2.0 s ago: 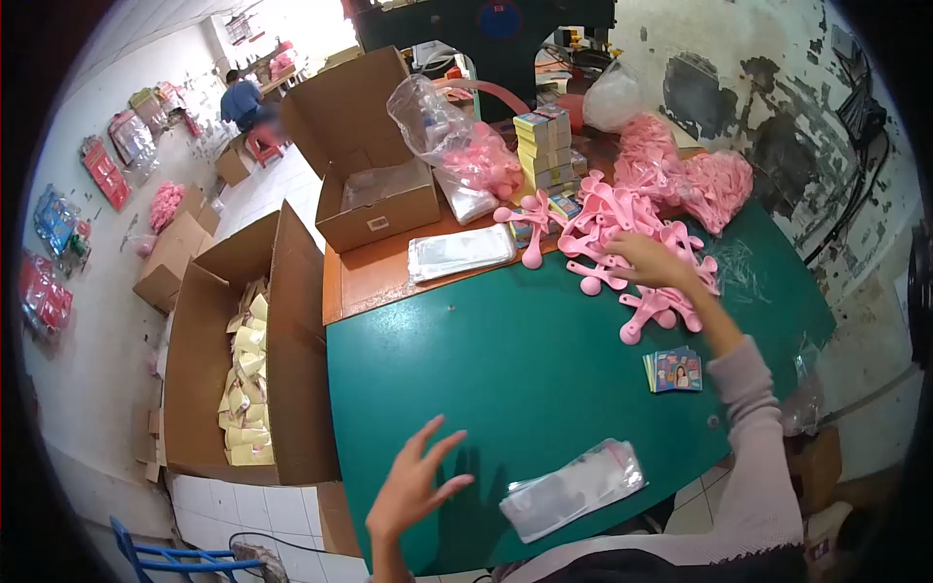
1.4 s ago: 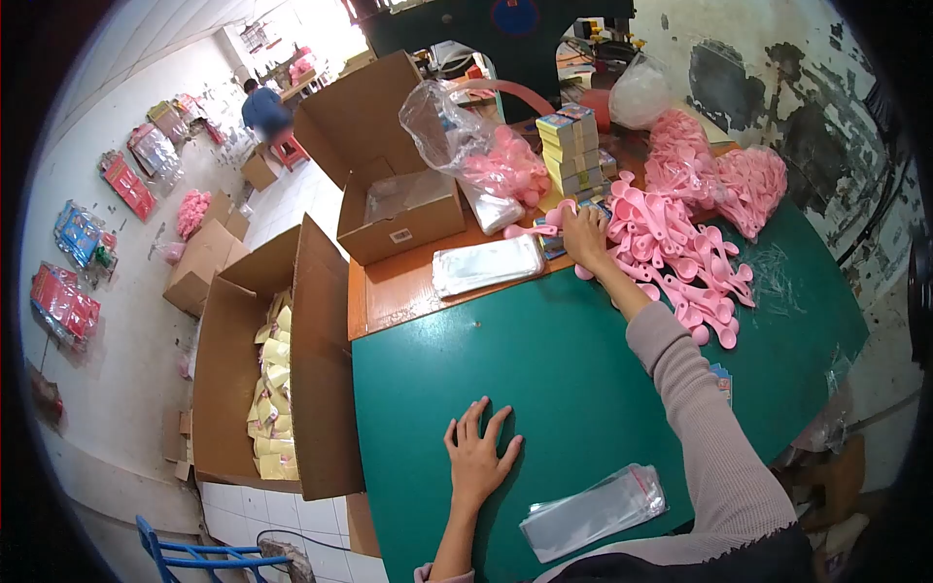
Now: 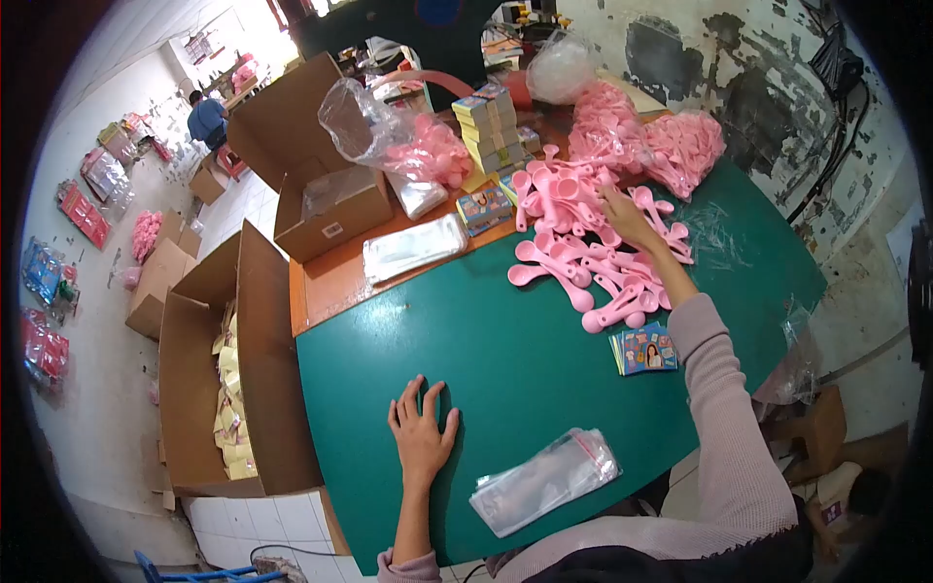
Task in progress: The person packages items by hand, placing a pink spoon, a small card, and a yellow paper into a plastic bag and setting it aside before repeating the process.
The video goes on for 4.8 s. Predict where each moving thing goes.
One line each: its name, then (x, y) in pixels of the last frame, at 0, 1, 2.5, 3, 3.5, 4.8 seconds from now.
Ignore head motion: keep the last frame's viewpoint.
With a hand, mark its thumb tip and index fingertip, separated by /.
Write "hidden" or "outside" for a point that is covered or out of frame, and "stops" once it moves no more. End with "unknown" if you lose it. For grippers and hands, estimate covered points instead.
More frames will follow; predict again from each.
pink plastic spoon: hidden (596, 427) (484, 450) (494, 452) (501, 461) hidden
clear plastic bag: (544, 481) (533, 471) (507, 421) (518, 428) (522, 443) (481, 382)
picture card with yellow back: (647, 348) (647, 348) (674, 346) (545, 399) (542, 422) (468, 365)
left hand: (451, 413)/(437, 386) (535, 452)/(528, 443) (498, 405)/(517, 411) (511, 414)/(524, 425) (526, 427)/(529, 429) (475, 399)/(499, 395)
right hand: (600, 202)/(599, 195) (607, 397)/(612, 384) (672, 344)/(687, 322) (559, 386)/(562, 372) (539, 422)/(534, 405) (505, 403)/(503, 377)

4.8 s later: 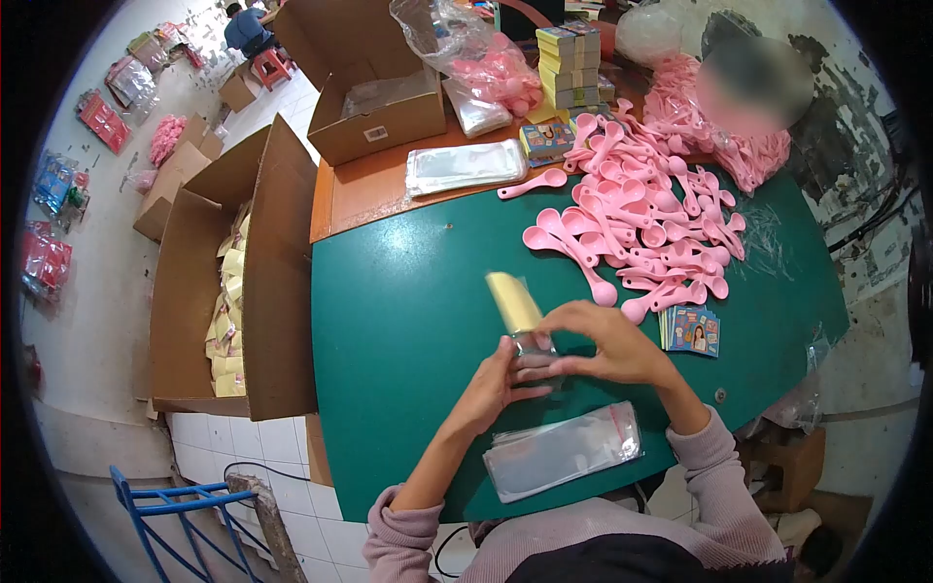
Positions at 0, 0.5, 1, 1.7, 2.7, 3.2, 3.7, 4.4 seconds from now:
pink plastic spoon: hidden hidden hidden (540, 346) (559, 357) (557, 358) (554, 358) (377, 280)
clear plastic bag: (522, 324) (521, 328) (523, 324) (530, 327) (543, 332) (537, 326) (536, 326) (411, 269)
picture card with yellow back: (513, 302) (514, 305) (522, 308) (531, 306) (541, 318) (536, 320) (535, 320) (411, 268)
pink plastic spoon: (566, 236) (566, 236) (566, 236) (566, 236) (566, 236) (566, 236) (566, 236) (630, 254)
left hand: (517, 342)/(541, 342) (511, 366)/(525, 351) (494, 375)/(487, 342) (503, 372)/(505, 339) (531, 382)/(529, 366) (529, 371)/(518, 367) (526, 369)/(519, 337) (551, 379)/(538, 353)
right hand: (555, 352)/(556, 323) (534, 346)/(535, 320) (518, 399)/(520, 382) (594, 416)/(594, 401) (570, 373)/(574, 361) (565, 345)/(575, 346) (562, 349)/(560, 331) (654, 243)/(654, 242)

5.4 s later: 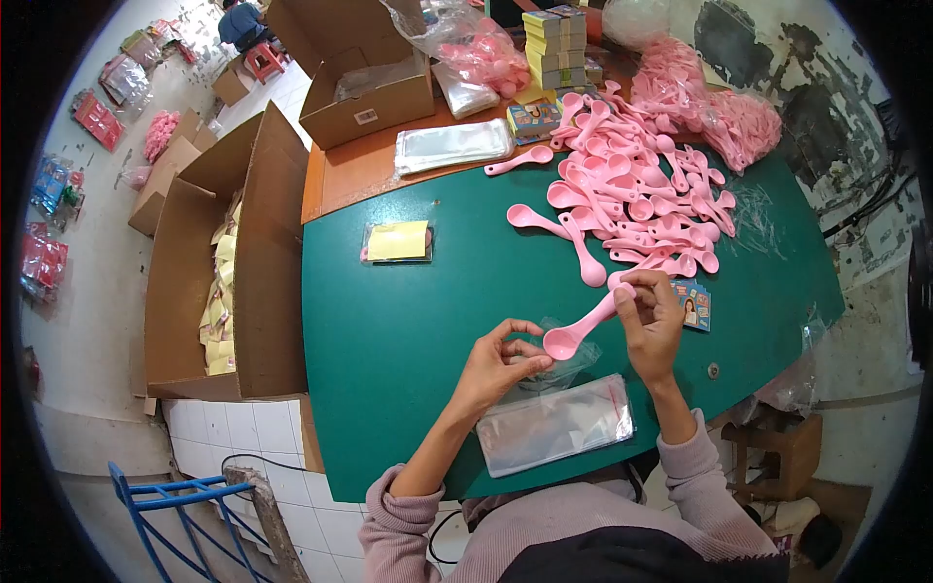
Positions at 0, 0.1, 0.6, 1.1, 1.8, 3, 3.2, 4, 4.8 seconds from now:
pink plastic spoon: (586, 324) (581, 326) (579, 327) (535, 377) (510, 378) (514, 386) (515, 384) (522, 361) (524, 337)
clear plastic bag: (542, 364) (542, 365) (541, 360) (545, 358) (539, 347) (547, 378) (546, 373) (531, 349) (505, 298)
picture card with yellow back: (695, 306) (695, 306) (695, 306) (695, 306) (707, 307) (578, 372) (574, 367) (536, 339) (501, 280)
left hand: (547, 358)/(539, 335) (547, 355)/(540, 333) (545, 355)/(539, 331) (545, 346)/(566, 353) (523, 337)/(545, 335) (533, 366)/(537, 357) (534, 368)/(537, 357) (498, 354)/(493, 316) (485, 332)/(516, 338)
right hand: (620, 291)/(626, 281) (613, 294)/(619, 284) (610, 296)/(620, 281) (578, 351)/(582, 323) (726, 304)/(735, 294) (608, 361)/(609, 347) (610, 354)/(609, 341) (542, 341)/(550, 326) (525, 361)/(516, 337)

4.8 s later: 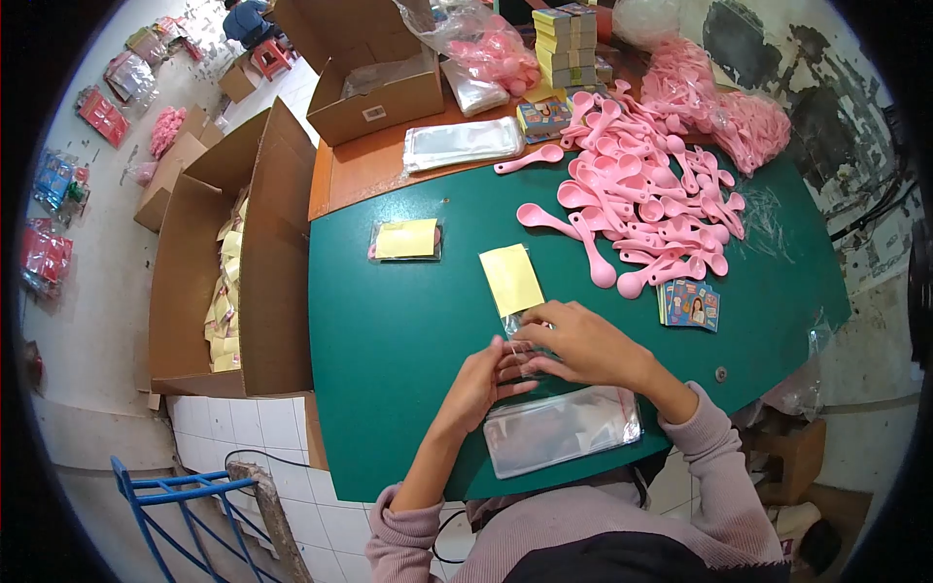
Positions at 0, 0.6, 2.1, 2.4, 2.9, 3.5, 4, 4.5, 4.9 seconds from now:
pink plastic spoon: (534, 338) (536, 319) (543, 323) (544, 321) (542, 322) (429, 234) stops
clear plastic bag: (515, 299) (516, 302) (521, 295) (518, 293) (516, 295) (405, 228) stops
picture card with yellow back: (512, 280) (511, 284) (518, 284) (516, 285) (514, 286) (400, 220) stops
pink plastic spoon: (592, 252) (592, 252) (592, 252) (592, 252) (592, 252) (605, 249) (605, 295) (583, 285) (571, 297)
clear plastic bag: hidden hidden hidden hidden (564, 425) (568, 425) (552, 394) (528, 349) (524, 357)
left hand: (494, 333)/(525, 339) (503, 349)/(493, 325) (518, 345)/(510, 337) (515, 339)/(505, 339) (511, 337)/(507, 314) (583, 399)/(581, 372) (552, 371)/(541, 367) (521, 330)/(517, 309) (529, 333)/(525, 311)
right hand: (534, 362)/(525, 338) (526, 377)/(527, 365) (553, 330)/(555, 329) (549, 315)/(557, 316) (547, 316)/(549, 307) (599, 247)/(601, 221) (611, 251)/(604, 248) (601, 261)/(608, 251) (599, 275)/(608, 263)

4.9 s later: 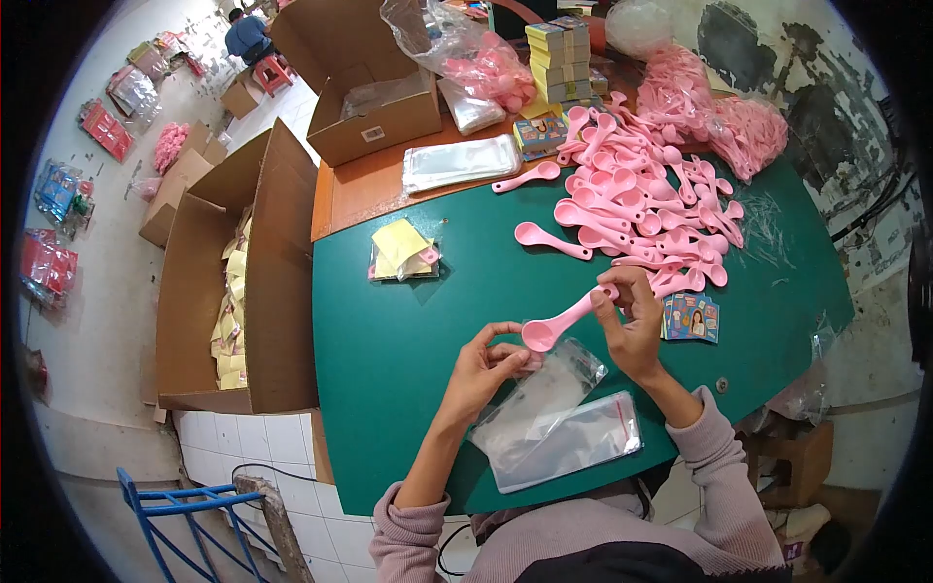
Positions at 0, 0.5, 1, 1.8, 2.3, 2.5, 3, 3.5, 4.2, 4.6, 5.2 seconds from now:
pink plastic spoon: (567, 316) (565, 326) (570, 325) (516, 384) (509, 378) (507, 376) (481, 356) (492, 374) (537, 352) (527, 349) (512, 345)
clear plastic bag: (522, 376) (528, 373) (532, 373) (527, 361) (527, 348) (533, 346) (505, 338) (514, 365) (536, 342) (494, 333) (488, 331)
picture card with yellow back: (695, 319) (695, 319) (695, 319) (695, 319) (696, 320) (658, 314) (547, 306) (535, 346) (523, 333) (484, 312) (482, 314)
left hand: (527, 352)/(524, 330) (533, 351)/(535, 330) (538, 355)/(545, 340) (529, 333)/(542, 335) (521, 325)/(535, 327) (529, 323)/(542, 328) (505, 306)/(512, 308) (531, 335)/(519, 286) (494, 357)/(498, 335) (489, 362)/(517, 354) (489, 375)/(479, 341)
right hand: (593, 294)/(602, 282) (581, 302)/(598, 279) (582, 300)/(603, 280) (572, 391)/(545, 353) (717, 315)/(724, 301) (687, 293)/(685, 282) (570, 286)/(568, 272) (543, 347)/(542, 332) (547, 339)/(574, 333) (527, 394)/(510, 369) (511, 394)/(510, 384)

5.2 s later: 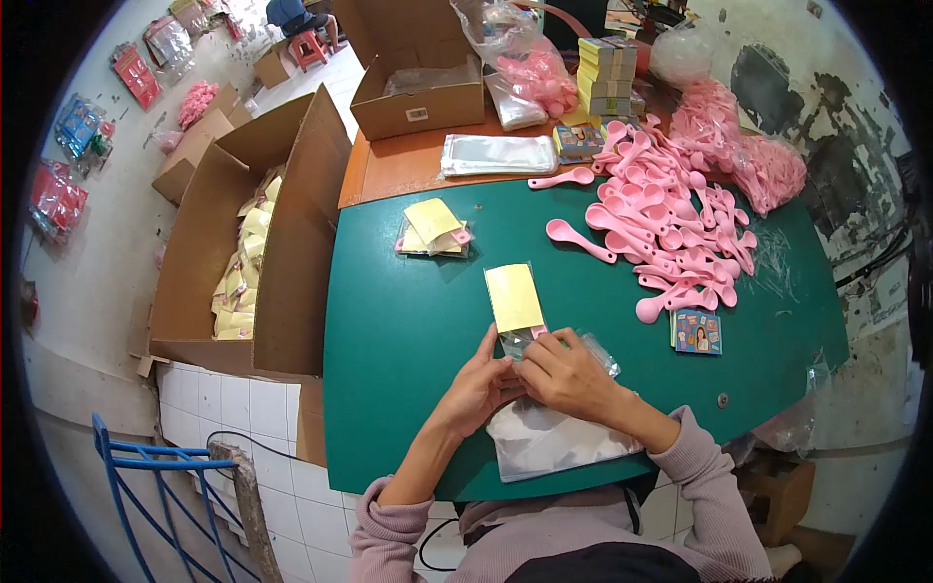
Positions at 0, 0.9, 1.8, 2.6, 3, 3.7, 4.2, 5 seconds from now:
pink plastic spoon: (538, 331) (543, 330) (548, 333) (549, 343) (551, 343) (480, 259) stops
clear plastic bag: (518, 313) (522, 313) (526, 310) (527, 312) (529, 310) (455, 240) stops
picture card with yellow back: (513, 296) (517, 293) (525, 295) (524, 303) (527, 302) (451, 232) stops
pink plastic spoon: (579, 240) (579, 240) (579, 240) (579, 240) (579, 240) (576, 246) (609, 287) (571, 331)
clear plastic bag: (551, 408) (551, 408) (551, 408) (551, 408) (551, 408) (551, 408) (566, 377) (561, 373)
left hand: (511, 358)/(501, 326) (515, 352)/(535, 349) (516, 354)/(509, 348) (516, 349)/(509, 353) (516, 342)/(502, 343) (546, 339)/(532, 311) (562, 338)/(557, 328) (559, 331)/(567, 332)
right hand: (530, 379)/(531, 369) (584, 364)/(583, 318) (557, 346)/(556, 337) (551, 334)/(555, 334) (551, 332)/(561, 325) (593, 267)/(593, 252) (629, 272)/(633, 253) (585, 310)/(600, 287)

